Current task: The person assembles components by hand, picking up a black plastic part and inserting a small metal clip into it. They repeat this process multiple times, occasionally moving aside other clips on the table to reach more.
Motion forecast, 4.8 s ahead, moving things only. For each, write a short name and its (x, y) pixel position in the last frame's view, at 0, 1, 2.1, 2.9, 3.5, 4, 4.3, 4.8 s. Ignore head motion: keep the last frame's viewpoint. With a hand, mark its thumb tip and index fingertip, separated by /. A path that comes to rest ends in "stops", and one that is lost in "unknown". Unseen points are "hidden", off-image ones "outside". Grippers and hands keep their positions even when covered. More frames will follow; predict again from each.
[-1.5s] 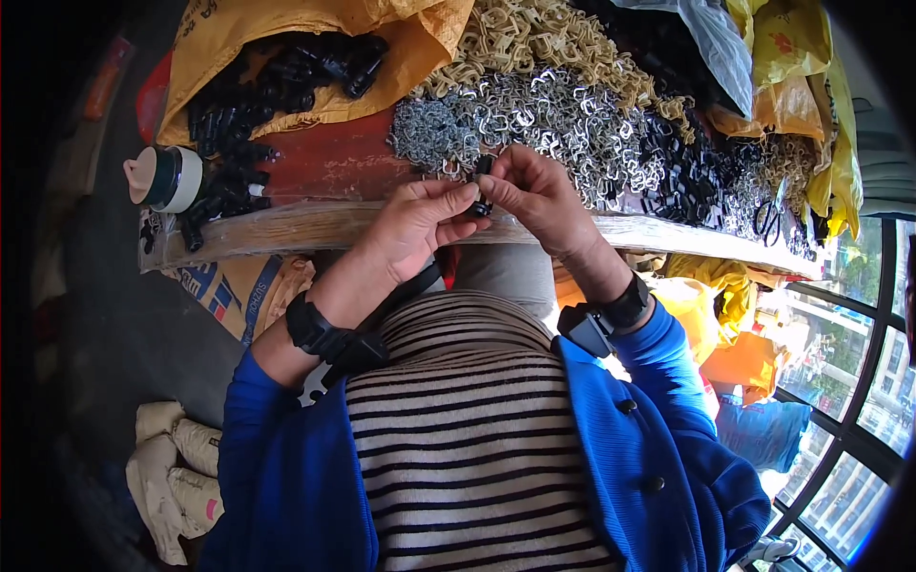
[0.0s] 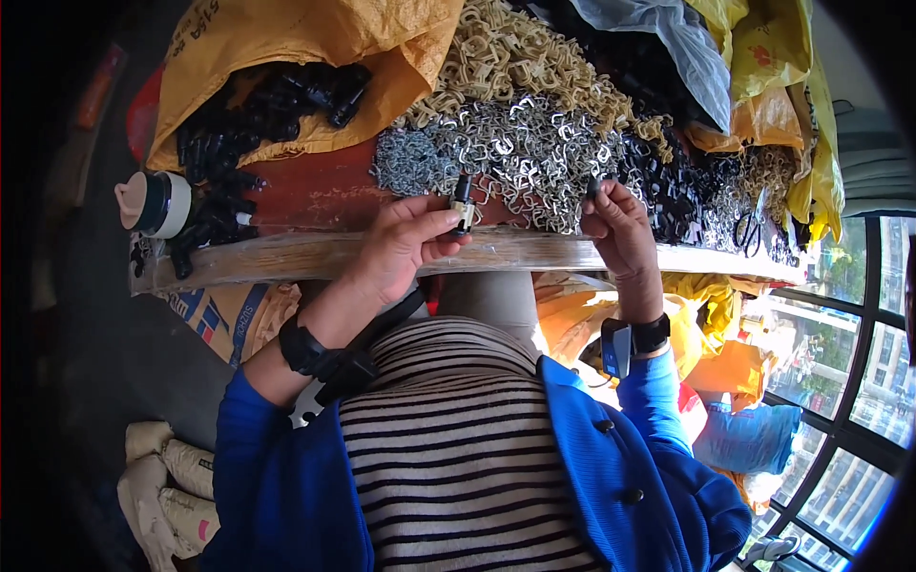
black plastic cylindrical part: (461, 206) (475, 228) (446, 188) (453, 230) (441, 226) (459, 240) (461, 243) hidden
beige plastic clip: (464, 216) hidden (443, 197) hidden hidden hidden hidden hidden
black plastic housing: hidden hidden (638, 112) (483, 233) (474, 233) (494, 249) (487, 250) (464, 263)
left hand: (448, 211)/(463, 209) (465, 212)/(484, 220) (433, 191)/(445, 181) (451, 225)/(461, 215) (457, 222)/(459, 201) (461, 239)/(457, 187) (429, 189)/(440, 174) (455, 170)/(484, 148)
right hand: (604, 192)/(599, 193) (480, 233)/(479, 204) (631, 121)/(648, 101) (486, 245)/(477, 209) (466, 261)/(472, 205) (500, 305)/(442, 220) (492, 287)/(451, 224) (476, 279)/(448, 249)

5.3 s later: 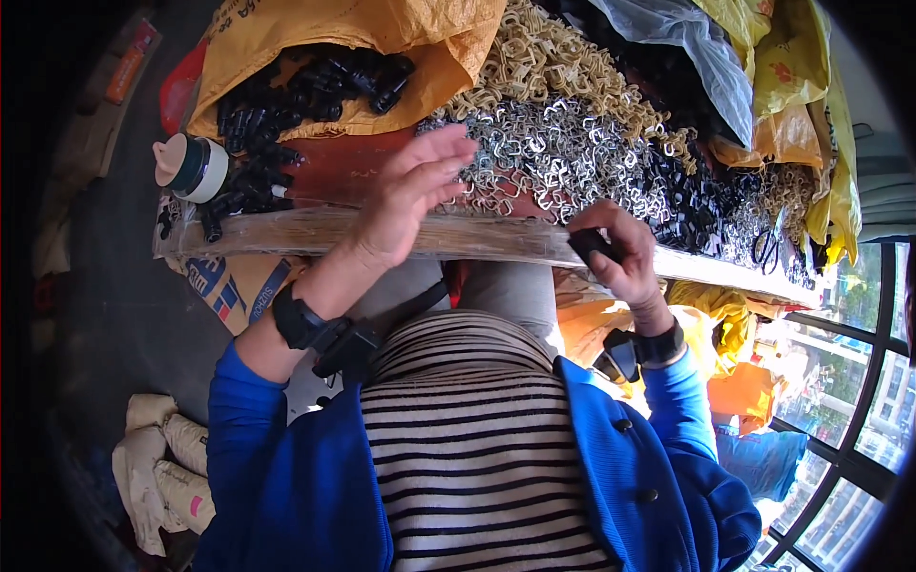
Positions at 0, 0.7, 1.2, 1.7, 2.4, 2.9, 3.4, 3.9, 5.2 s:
black plastic cylindrical part: hidden hidden hidden (314, 162) (424, 187) (458, 190) (451, 182) (470, 196) (479, 210)
left hand: (443, 157)/(457, 131) (293, 161)/(298, 138) (294, 176)/(300, 152) (295, 144)/(310, 137) (445, 199)/(451, 183) (486, 205)/(483, 199) (479, 189)/(480, 193) (464, 187)/(482, 187) (462, 205)/(484, 208)
right hand: (591, 261)/(581, 228) (600, 242)/(597, 233) (510, 164)/(513, 159) (544, 165)/(547, 160) (529, 189)/(530, 182) (499, 193)/(489, 181) (494, 200)/(490, 195) (499, 208)/(503, 201) (586, 171)/(591, 165)

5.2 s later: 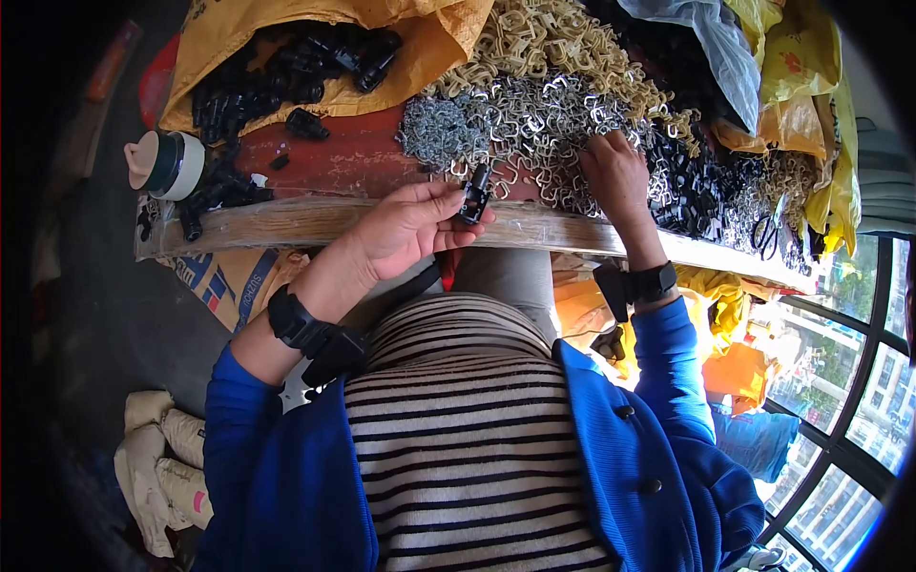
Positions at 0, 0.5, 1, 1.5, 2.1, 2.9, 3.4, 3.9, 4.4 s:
black plastic cylindrical part: (475, 196) (473, 189) (471, 187) (477, 169) (470, 164) (482, 189) (489, 200) (468, 183) (478, 163)
small metal clip: hidden hidden (594, 151) (502, 186) (495, 182) hidden hidden hidden hidden
left hand: (458, 191)/(481, 193) (454, 187)/(477, 186) (453, 187)/(474, 185) (455, 174)/(478, 170) (447, 171)/(468, 165) (459, 190)/(480, 188) (472, 202)/(491, 201) (451, 189)/(471, 190) (457, 172)/(476, 167)
right hand: (587, 153)/(593, 146) (603, 148)/(605, 148) (599, 152)/(590, 143) (515, 180)/(500, 170) (505, 182)/(507, 187) (496, 204)/(504, 196) (502, 203)/(512, 200) (535, 73)/(540, 69) (546, 145)/(547, 162)

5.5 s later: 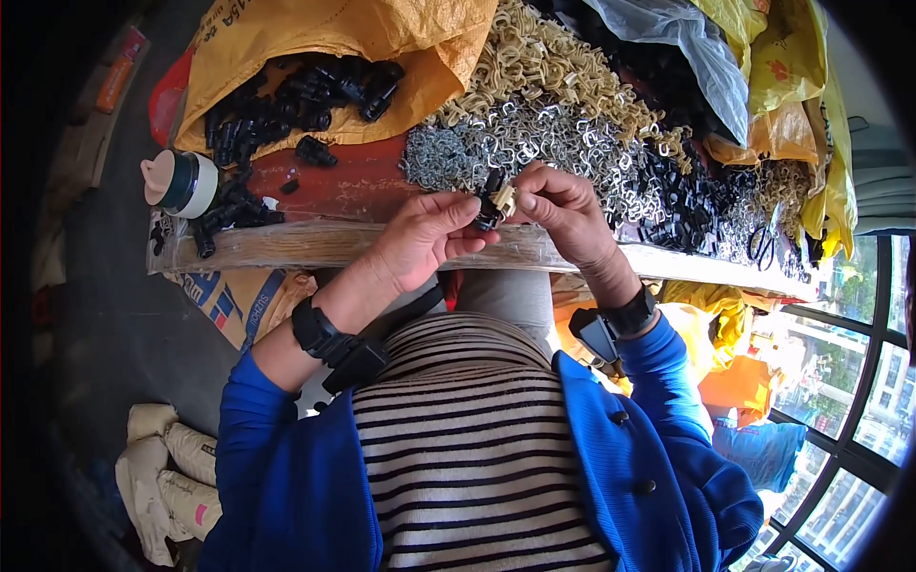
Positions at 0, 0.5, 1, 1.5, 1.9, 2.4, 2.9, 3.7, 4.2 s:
black plastic cylindrical part: (491, 200) (490, 204) (492, 214) (470, 197) (472, 198) (485, 192) (477, 188) (490, 210) (487, 223)
beige plastic clip: (504, 200) (496, 204) (493, 222) (470, 204) (475, 205) (488, 200) (480, 197) hidden hidden
small black plastic cap: hidden hidden hidden hidden (651, 176) (531, 175) (514, 175) hidden hidden
left hand: (467, 198)/(487, 202) (469, 198)/(490, 208) (476, 205)/(495, 219) (460, 196)/(474, 203) (461, 197)/(477, 201) (475, 194)/(487, 196) (472, 192)/(481, 194) (477, 198)/(492, 199) (482, 198)/(497, 210)
right hand: (523, 198)/(520, 202) (514, 203)/(509, 201) (525, 214)/(530, 207) (663, 191)/(671, 191) (652, 185)/(649, 180) (539, 172)/(525, 161) (523, 178)/(507, 164) (500, 201)/(503, 183) (498, 209)/(502, 198)

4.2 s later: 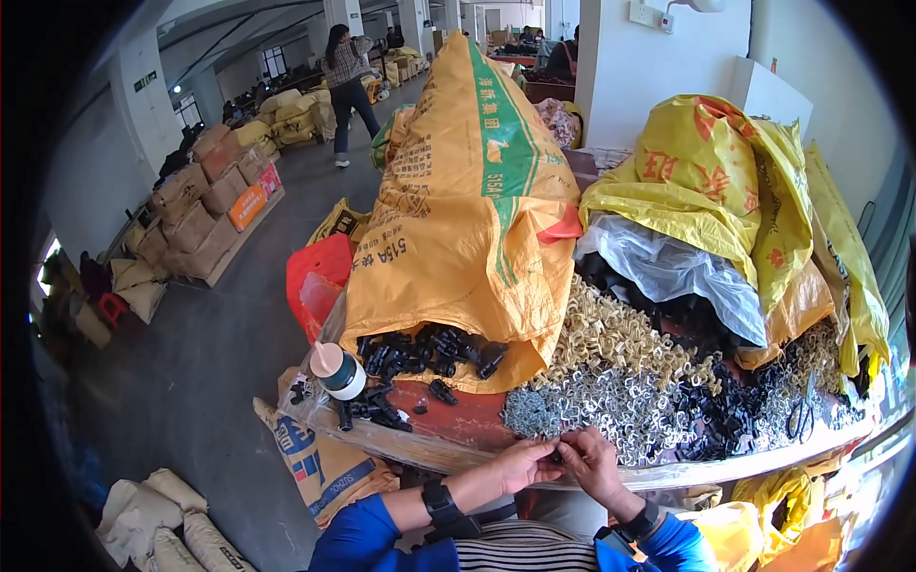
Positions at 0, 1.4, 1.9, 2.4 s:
black plastic cylindrical part: (555, 456) (533, 434) (535, 430) (532, 425)
black plastic housing: hidden hidden (641, 310) (646, 330)
left hand: (553, 439)/(563, 447) (524, 434)/(535, 431) (522, 429)/(531, 427) (520, 425)/(530, 423)
right hand: (563, 447)/(567, 439) (647, 309)/(653, 295) (639, 320)/(647, 304) (638, 339)/(647, 323)

